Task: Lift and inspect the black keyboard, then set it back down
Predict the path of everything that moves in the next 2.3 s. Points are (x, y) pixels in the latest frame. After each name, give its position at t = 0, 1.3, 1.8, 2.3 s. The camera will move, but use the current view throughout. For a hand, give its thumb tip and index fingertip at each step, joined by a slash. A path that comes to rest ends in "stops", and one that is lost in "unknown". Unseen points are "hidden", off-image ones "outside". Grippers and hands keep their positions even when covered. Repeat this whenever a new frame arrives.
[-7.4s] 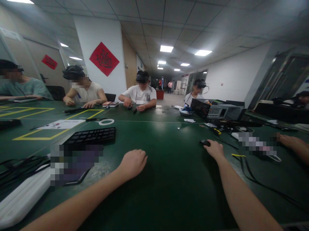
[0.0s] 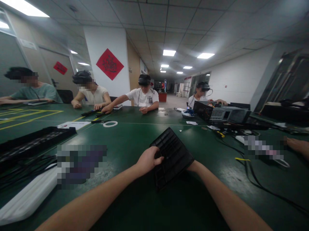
black keyboard: (171, 156) (96, 138) (98, 136) (100, 134)
black computer mouse: hidden (172, 157) (200, 143) (202, 146)
left hand: (163, 157)/(160, 153) (102, 136)/(93, 140) unknown
right hand: (172, 162)/(167, 155) (174, 163)/(169, 152) (199, 146)/(199, 139) (203, 147)/(205, 143)

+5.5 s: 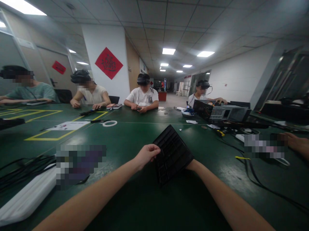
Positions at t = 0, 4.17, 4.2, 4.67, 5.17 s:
black keyboard: (172, 154) (92, 138) (92, 138) (89, 138) (89, 138)
black computer mouse: hidden (170, 156) (170, 156) (205, 140) (208, 145)
left hand: (162, 151)/(159, 152) (100, 136)/(92, 137) (100, 135)/(93, 137) (112, 138)/(109, 140) (103, 140)/(101, 142)
right hand: (171, 156)/(166, 153) (171, 162)/(167, 150) (171, 162)/(167, 150) (204, 143)/(206, 137) (208, 143)/(213, 140)

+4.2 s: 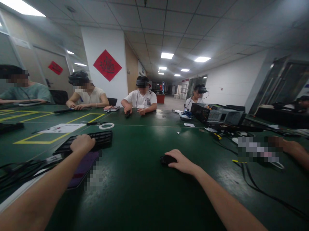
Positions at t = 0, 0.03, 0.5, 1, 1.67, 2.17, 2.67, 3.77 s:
black keyboard: (88, 141) (88, 141) (85, 142) (85, 142) (87, 142) (90, 140) hidden (170, 148)
black computer mouse: (168, 160) (168, 160) (203, 143) (206, 148) (206, 148) (206, 148) (205, 148) hidden
left hand: (96, 139)/(88, 141) (97, 138)/(89, 140) (109, 141)/(106, 143) (100, 144)/(98, 145) (98, 140)/(88, 141) (100, 142)/(93, 142) unknown
right hand: (170, 166)/(165, 154) (170, 166)/(165, 154) (202, 146)/(204, 141) (206, 147)/(211, 143) (206, 149)/(209, 146) (205, 150)/(207, 146) (205, 149)/(207, 146) (170, 160)/(168, 151)

